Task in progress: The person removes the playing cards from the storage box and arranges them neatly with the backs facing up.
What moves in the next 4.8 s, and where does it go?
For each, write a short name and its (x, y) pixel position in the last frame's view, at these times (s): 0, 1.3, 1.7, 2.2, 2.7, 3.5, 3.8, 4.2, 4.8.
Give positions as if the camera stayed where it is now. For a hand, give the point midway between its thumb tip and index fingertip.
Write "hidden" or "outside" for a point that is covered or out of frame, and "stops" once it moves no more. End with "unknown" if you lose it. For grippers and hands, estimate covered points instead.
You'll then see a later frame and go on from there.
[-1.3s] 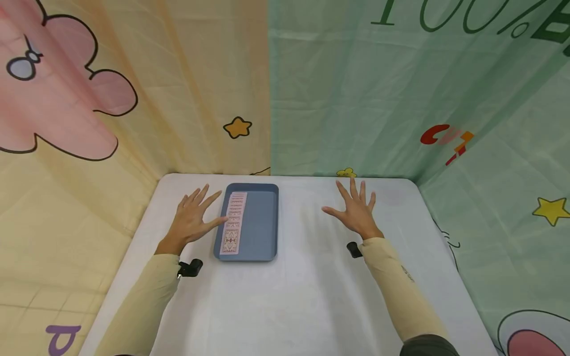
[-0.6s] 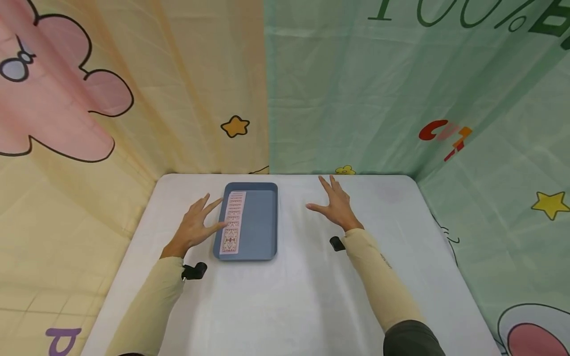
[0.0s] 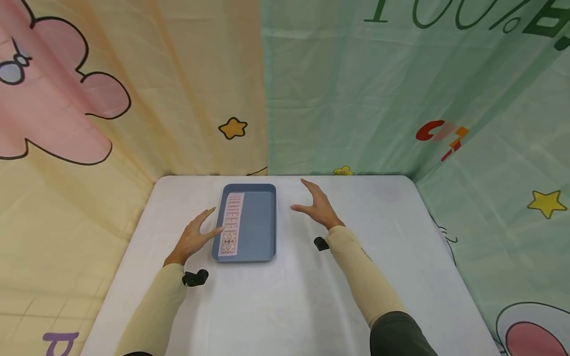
left hand: (215, 219) (212, 233) (211, 236) stops
right hand: (294, 193) (258, 213) (244, 221) (232, 231) (229, 232) (228, 238) (228, 239) (228, 237) (230, 234)

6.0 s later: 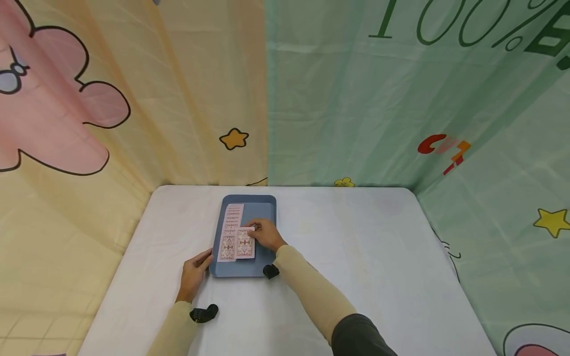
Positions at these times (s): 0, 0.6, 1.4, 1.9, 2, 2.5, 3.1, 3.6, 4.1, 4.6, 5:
red-backed playing card: (245, 243) (263, 233) (285, 221) (295, 220) stops
right hand: (243, 231) (264, 222) (287, 210) (296, 209) (299, 209) (298, 213) (297, 213) (299, 215) (296, 219) (286, 220) (273, 222)

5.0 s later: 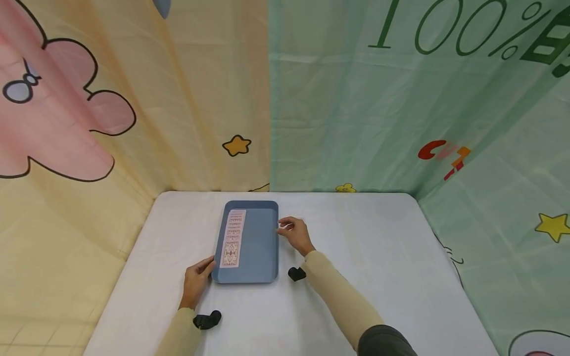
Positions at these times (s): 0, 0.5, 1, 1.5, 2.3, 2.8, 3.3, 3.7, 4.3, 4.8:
right hand: (275, 227) (261, 232) (250, 236) (239, 240) (232, 242) (231, 244) (229, 249) (230, 250) (229, 245) (230, 239)

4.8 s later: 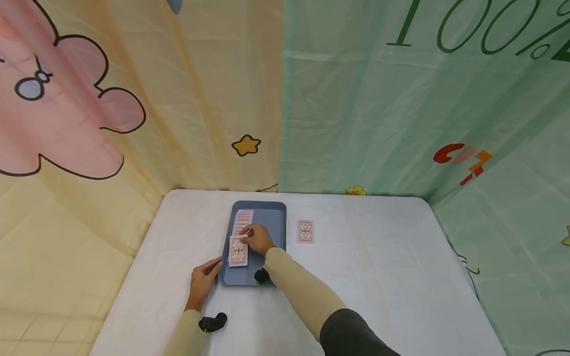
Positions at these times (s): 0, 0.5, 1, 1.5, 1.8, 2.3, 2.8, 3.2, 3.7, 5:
red-backed playing card: (238, 251) (249, 245) (265, 241) (281, 234) (294, 232) (309, 229) (320, 230) (326, 232) stops
right hand: (237, 240) (247, 233) (263, 229) (280, 221) (293, 220) (310, 217) (322, 217) (328, 220) (328, 221) (318, 224)

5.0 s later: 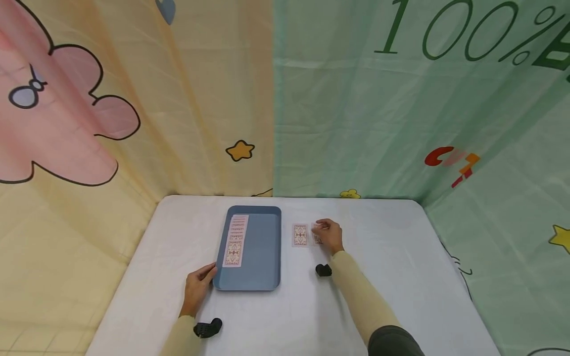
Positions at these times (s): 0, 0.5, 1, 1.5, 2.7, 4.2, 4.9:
right hand: (313, 228) (295, 228) (276, 228) (259, 233) (236, 241) (233, 248) (236, 239)

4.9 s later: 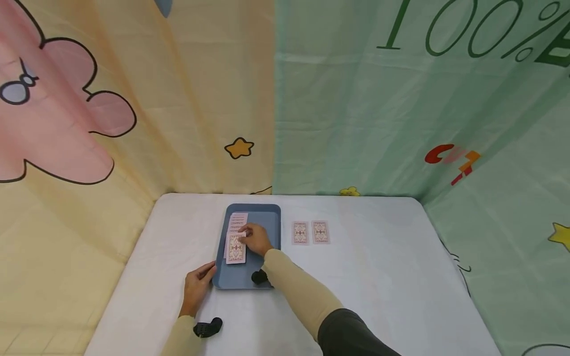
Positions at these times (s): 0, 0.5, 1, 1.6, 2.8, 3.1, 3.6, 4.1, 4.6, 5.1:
red-backed playing card: (236, 248) (246, 248) (264, 247) (283, 251) (301, 265) stops
right hand: (236, 237) (245, 236) (263, 234) (282, 239) (302, 253) (302, 252) (304, 251) (302, 249) (281, 240) (256, 236)

